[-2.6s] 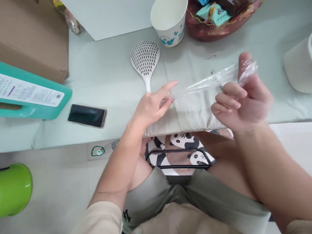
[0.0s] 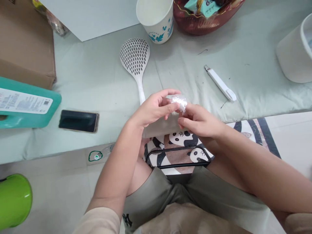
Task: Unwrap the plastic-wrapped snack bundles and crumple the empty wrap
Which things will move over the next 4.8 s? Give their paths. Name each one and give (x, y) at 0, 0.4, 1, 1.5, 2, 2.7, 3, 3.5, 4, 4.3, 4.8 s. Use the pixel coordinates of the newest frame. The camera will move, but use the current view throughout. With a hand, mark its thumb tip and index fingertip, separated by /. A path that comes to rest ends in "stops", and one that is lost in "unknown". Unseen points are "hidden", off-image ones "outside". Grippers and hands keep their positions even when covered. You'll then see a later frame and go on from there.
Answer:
clear plastic wrap: (178, 103) (177, 106) (179, 103) (168, 92) (176, 94) (174, 89) (175, 87) (168, 107) (145, 14) hidden hidden
white slotted spoon: (136, 65) (136, 65) (136, 65) (136, 65) (136, 65) (136, 65) (136, 65) (136, 65) (136, 65) (136, 65) (122, 74)
left hand: (184, 105)/(181, 98) (181, 109)/(177, 108) (186, 113)/(187, 97) (177, 102)/(172, 82) (183, 99)/(180, 91) (178, 87)/(181, 79) (180, 90)/(179, 87) (167, 107)/(164, 116) (134, 90)/(137, 87) (130, 89)/(128, 102) (102, 88)/(105, 84)
right hand: (181, 123)/(176, 119) (179, 124)/(181, 123) (181, 102)/(183, 122) (179, 102)/(183, 101) (182, 97)/(184, 102) (174, 95)/(172, 89) (171, 89)/(176, 92) (156, 109)/(168, 109) (146, 17)/(147, 15) (142, 80)/(147, 76) (130, 112)/(133, 107)

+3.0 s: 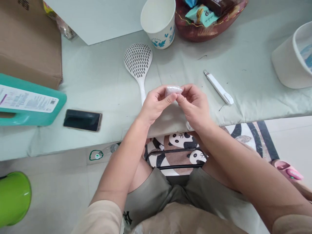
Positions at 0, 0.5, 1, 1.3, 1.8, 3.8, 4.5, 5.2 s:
clear plastic wrap: (174, 90) (167, 109) (148, 25) hidden hidden hidden hidden hidden
white slotted spoon: (139, 69) (139, 69) (139, 69) (139, 69) (125, 78) (65, 49) (56, 56) (80, 64)
clear plastic wrap: (65, 28) (65, 28) (65, 28) (65, 28) (65, 28) (61, 65) (54, 89) (51, 100)
yellow wrapped snack bundle: (48, 9) (48, 9) (48, 9) (48, 9) (48, 9) (56, 56) (57, 73) (71, 78)
blue wrapped snack bundle: hidden hidden hidden hidden outside (36, 30) (29, 57) (71, 63)
left hand: (179, 94)/(178, 91) (166, 109)/(164, 117) (136, 93)/(139, 90) (133, 91)/(130, 103) (106, 90)/(109, 87) (36, 104)/(53, 89) (50, 101)/(57, 98) (67, 100)/(68, 102)
right hand: (171, 93)/(176, 95) (157, 111)/(168, 111) (149, 28)/(150, 25) (144, 83)/(149, 80) (131, 113)/(134, 109) (71, 67)/(73, 62) (75, 87)/(78, 73) (92, 81)/(93, 72)

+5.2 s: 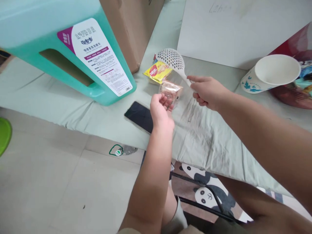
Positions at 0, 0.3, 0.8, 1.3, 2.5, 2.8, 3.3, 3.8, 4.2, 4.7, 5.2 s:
white slotted spoon: (175, 66) (195, 66) (236, 98) stops
white utility knife: (299, 152) (299, 152) (299, 152) (299, 152) outside (310, 147) (293, 151) (275, 150) (269, 148) (285, 136) outside
clear plastic wrap: (171, 90) (171, 90) (172, 95) (230, 105) (277, 120) (267, 121) (263, 124) (252, 116) (246, 112) (248, 112) (271, 126)
orange pastry packet: hidden hidden hidden (230, 99) (281, 115) (270, 119) (267, 120) (256, 114) (252, 110) (255, 110) (275, 123)
blue wrapped snack bundle: (163, 60) (177, 67) stops
left hand: (160, 94)/(162, 97) (161, 95)/(163, 104) (179, 103)/(169, 85) (228, 115)/(221, 96) (287, 124)/(259, 107) (266, 133)/(256, 112) (255, 130)/(254, 113) (247, 119)/(242, 104) (245, 110)/(232, 104) (247, 107)/(234, 102) (279, 126)/(259, 113)
right hand: (188, 87)/(186, 78) (208, 98)/(206, 85) (253, 142)/(241, 135) (264, 142)/(258, 134) outside/(283, 131) (300, 140)/(270, 140) (270, 137)/(259, 146) (253, 144)/(246, 151) (246, 146)/(241, 152) (275, 137)/(270, 132) (255, 142)/(253, 138)

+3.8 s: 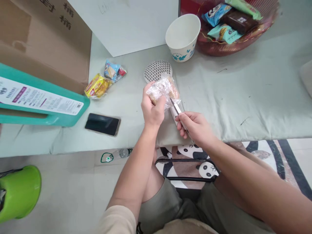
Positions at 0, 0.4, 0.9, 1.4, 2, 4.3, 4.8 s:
white utility knife: (179, 114) (175, 114) (208, 93) (225, 97) stops
clear plastic wrap: (163, 91) (156, 89) (158, 89) (175, 93) (165, 97) (189, 94) (188, 96)
white and purple snack packet: hidden hidden hidden (169, 96) (159, 101) (182, 104) (184, 103)
orange pastry packet: (171, 86) (165, 84) (167, 84) (183, 89) (170, 88) (196, 98) (200, 97)
left hand: (164, 94)/(157, 83) (154, 88)/(149, 87) (151, 86)/(151, 84) (174, 92)/(172, 84) (145, 78)/(161, 85) (179, 94)/(175, 101) (162, 84)/(160, 94)
right hand: (175, 114)/(176, 122) (173, 117)/(173, 125) (209, 97)/(207, 93) (181, 110)/(179, 108) (180, 122)/(179, 126) (189, 105)/(192, 98) (197, 100)/(194, 94)

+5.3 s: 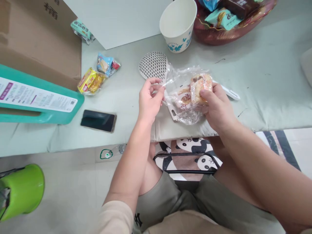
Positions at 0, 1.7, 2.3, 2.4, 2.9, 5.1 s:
clear plastic wrap: (187, 94) (189, 106) (187, 103) (187, 103) (188, 104) (195, 107)
white and purple snack packet: (184, 98) (189, 102) (189, 102) (189, 102) (189, 102) (190, 89)
orange pastry packet: (201, 88) (211, 96) (221, 92) (222, 91) (218, 95) (212, 82)
left hand: (166, 86)/(160, 81) (158, 93)/(153, 92) (158, 91)/(157, 81) (158, 91)/(156, 80) (156, 94)/(156, 78) (201, 103)/(189, 81)
right hand: (198, 89)/(202, 88) (217, 96)/(215, 96) (226, 81)/(223, 75) (229, 78)/(228, 72) (220, 84)/(221, 73) (216, 79)/(207, 67)

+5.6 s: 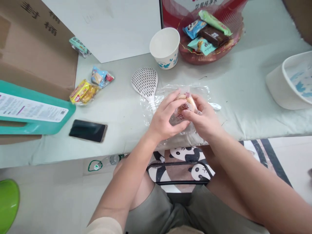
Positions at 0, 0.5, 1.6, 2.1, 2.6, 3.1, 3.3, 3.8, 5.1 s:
clear plastic wrap: (175, 114) (175, 114) (179, 117) (157, 113) (168, 112) (172, 107) (175, 111) (178, 124) (158, 106)
white and purple snack packet: (184, 105) (205, 15) (191, 32) (191, 32) (191, 32) (191, 32) (191, 32) (191, 32) hidden
orange pastry packet: (192, 104) (213, 38) (199, 39) stops
left hand: (188, 120)/(187, 100) (168, 108)/(161, 88) (155, 105)/(153, 104) (122, 100)/(125, 105) (122, 101)/(120, 108) (114, 99)/(114, 112) (113, 96)/(122, 103) (170, 121)/(167, 117) (123, 92)/(124, 96)
right hand: (181, 110)/(185, 94) (210, 22)/(221, 17) (205, 108)/(206, 97) (189, 106)/(196, 96) (202, 100)/(206, 96) (219, 97)/(227, 91) (214, 97)/(222, 92) (191, 111)/(192, 105) (185, 110)/(184, 111)

